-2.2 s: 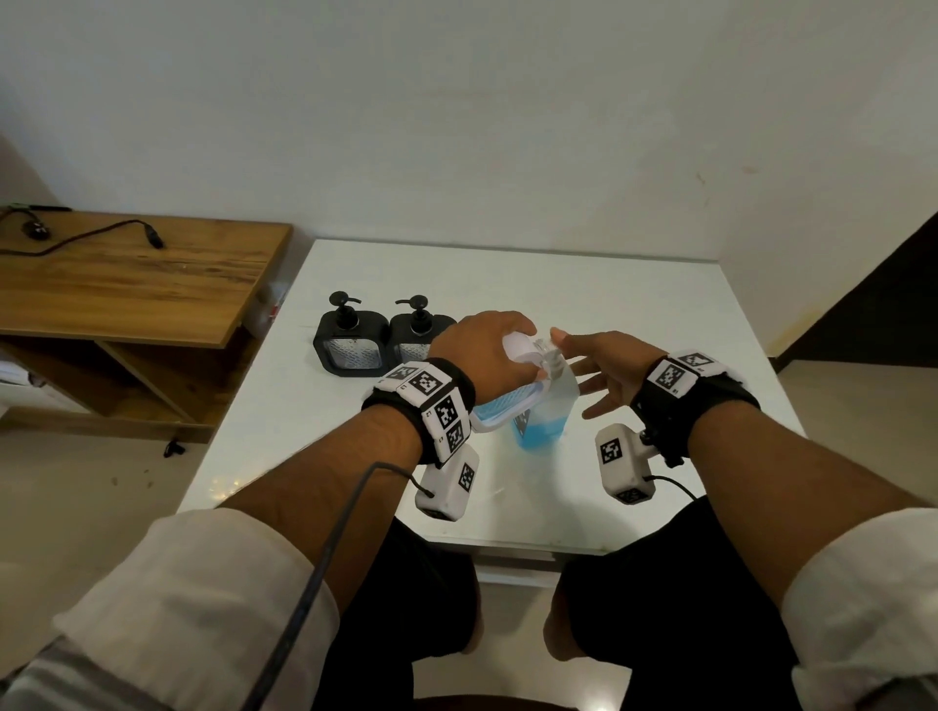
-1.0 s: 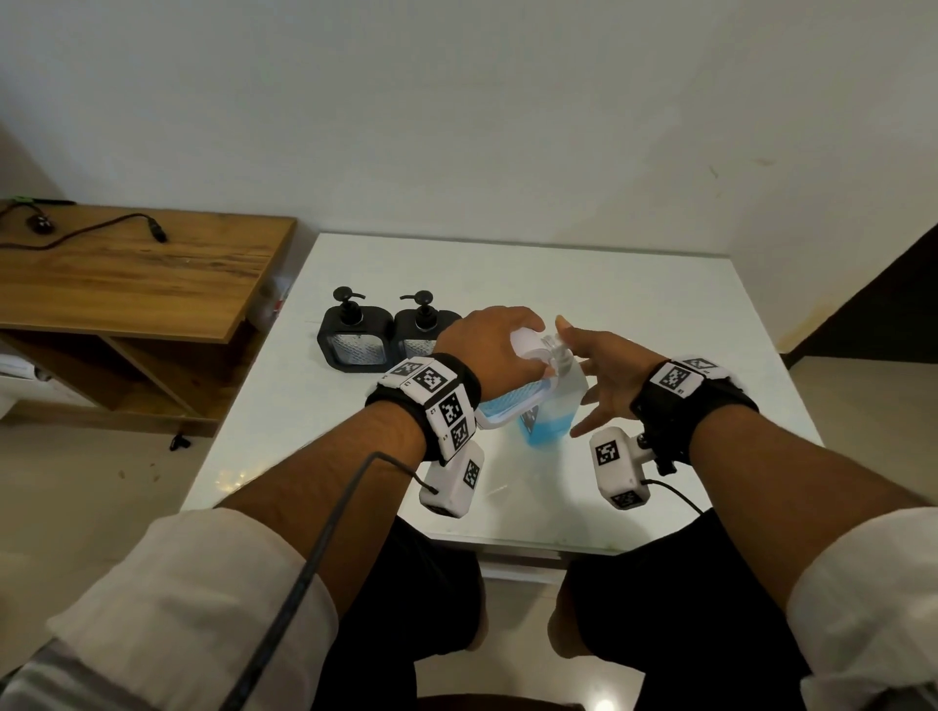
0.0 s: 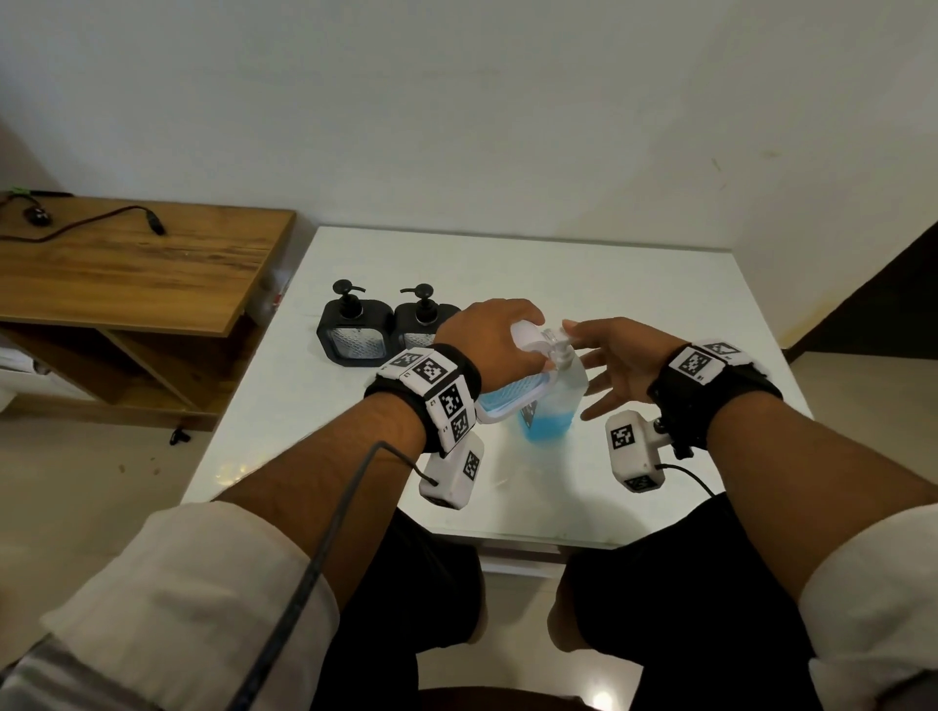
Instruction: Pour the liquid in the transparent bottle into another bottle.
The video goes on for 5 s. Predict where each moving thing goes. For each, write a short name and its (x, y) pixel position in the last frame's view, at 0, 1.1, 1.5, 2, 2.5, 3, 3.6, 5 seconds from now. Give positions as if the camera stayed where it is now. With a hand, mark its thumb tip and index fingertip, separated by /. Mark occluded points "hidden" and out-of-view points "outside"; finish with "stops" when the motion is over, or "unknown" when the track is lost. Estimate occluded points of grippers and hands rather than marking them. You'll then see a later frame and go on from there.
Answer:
right hand: (560, 332)/(553, 360) (557, 342)/(566, 357) (560, 341)/(567, 358) (558, 339)/(566, 357) (557, 340)/(569, 357) stops

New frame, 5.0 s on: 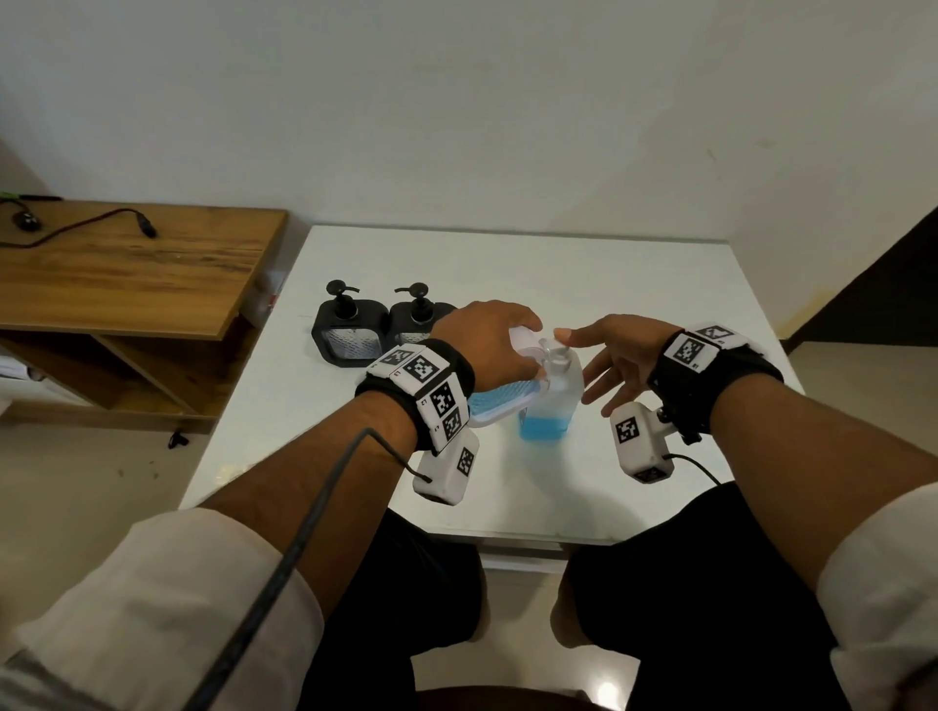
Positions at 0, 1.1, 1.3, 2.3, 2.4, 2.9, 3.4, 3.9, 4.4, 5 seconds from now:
right hand: (549, 339)/(570, 356) (550, 303)/(526, 361) (548, 305)/(528, 355) (552, 309)/(534, 347) (555, 310)/(535, 350) (554, 308)/(537, 350) (558, 309)/(536, 351) (558, 302)/(532, 353) (556, 297)/(531, 352) (560, 307)/(532, 352)

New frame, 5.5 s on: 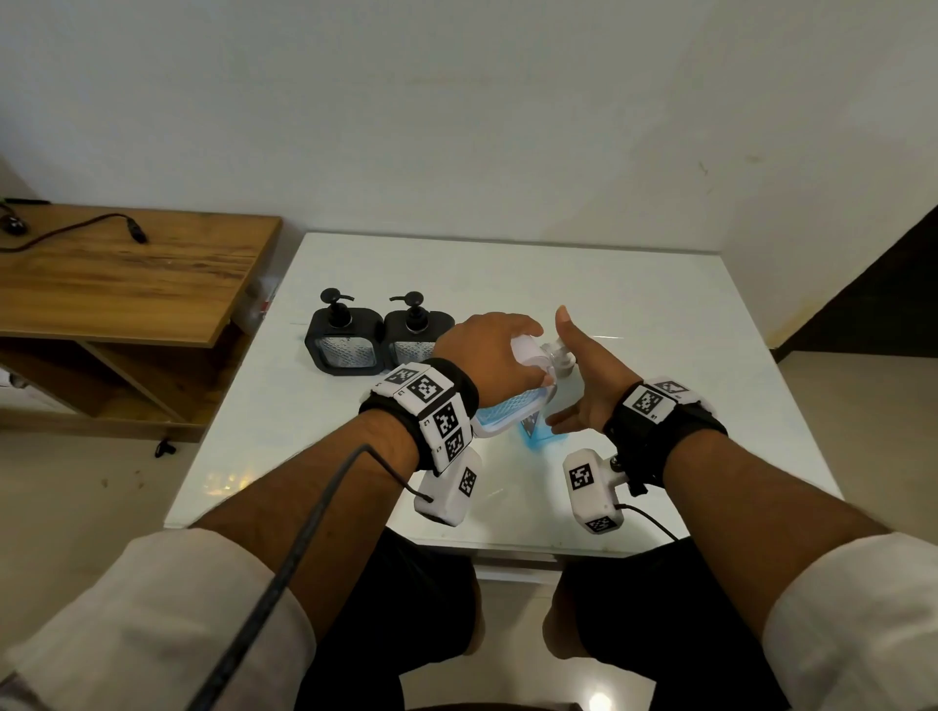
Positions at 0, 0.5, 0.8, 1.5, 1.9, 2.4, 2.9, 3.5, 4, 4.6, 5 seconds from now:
left hand: (547, 370)/(540, 328) (549, 372)/(540, 331) (547, 374)/(539, 334) (549, 373)/(540, 330) (549, 371)/(540, 329) (546, 368)/(538, 326) (548, 366)/(537, 325) (551, 366)/(540, 325) (545, 367)/(535, 325) (532, 361)/(515, 312) (536, 366)/(519, 318)
right hand: (563, 320)/(525, 360) (569, 322)/(539, 372) (557, 316)/(544, 361) (559, 317)/(528, 362) (570, 320)/(541, 370) (558, 318)/(535, 369) (549, 313)/(534, 354) (550, 326)/(535, 359) (549, 323)/(535, 358) (546, 316)/(523, 356) (531, 324)/(523, 348)

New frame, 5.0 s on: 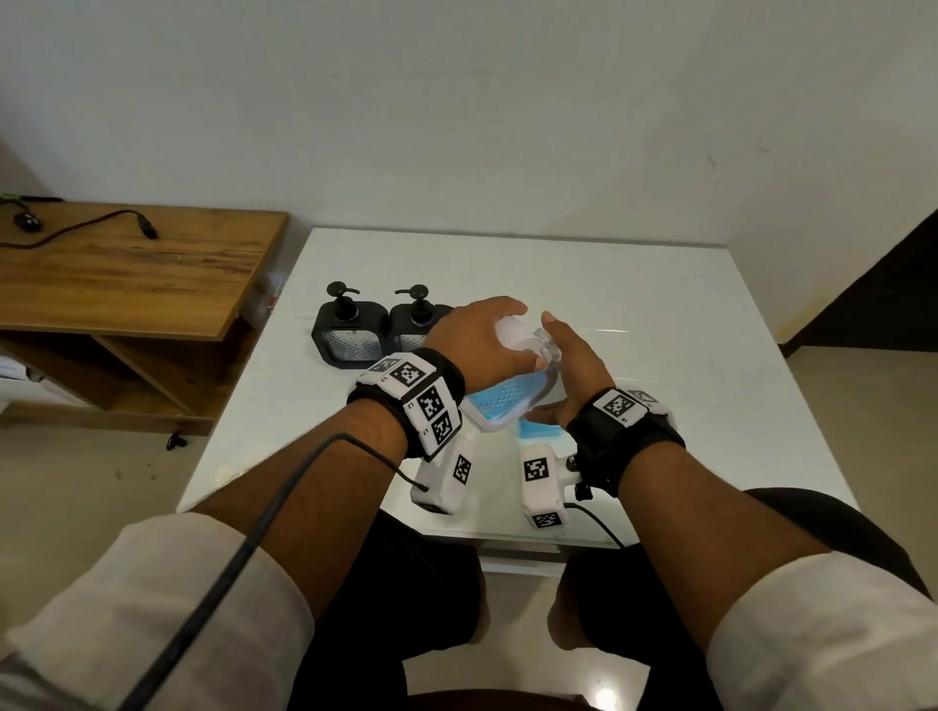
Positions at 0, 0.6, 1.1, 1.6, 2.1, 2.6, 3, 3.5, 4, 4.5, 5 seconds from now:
right hand: (534, 316)/(527, 340) (545, 300)/(519, 346) (553, 299)/(522, 347) (542, 306)/(517, 349) (541, 303)/(529, 341) (536, 303)/(521, 341) (540, 309)/(530, 346) (538, 308)/(520, 344) (536, 308)/(523, 342) (534, 316)/(522, 346) (539, 315)/(525, 345)

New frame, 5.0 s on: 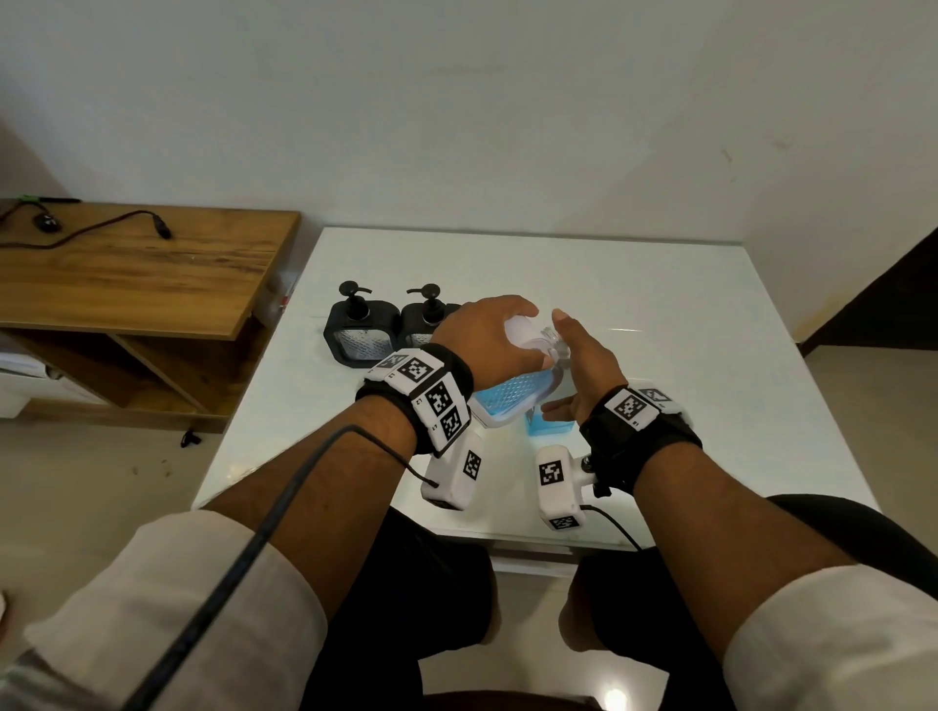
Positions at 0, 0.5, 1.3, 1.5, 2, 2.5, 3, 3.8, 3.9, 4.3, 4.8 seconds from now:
right hand: (555, 314)/(540, 345) (549, 309)/(536, 341) (562, 297)/(541, 341) (548, 313)/(538, 345) (559, 310)/(543, 344) (559, 313)/(548, 342) (561, 313)/(546, 344) (569, 306)/(549, 339) (559, 311)/(542, 342) (565, 304)/(547, 339) (567, 305)/(547, 339)

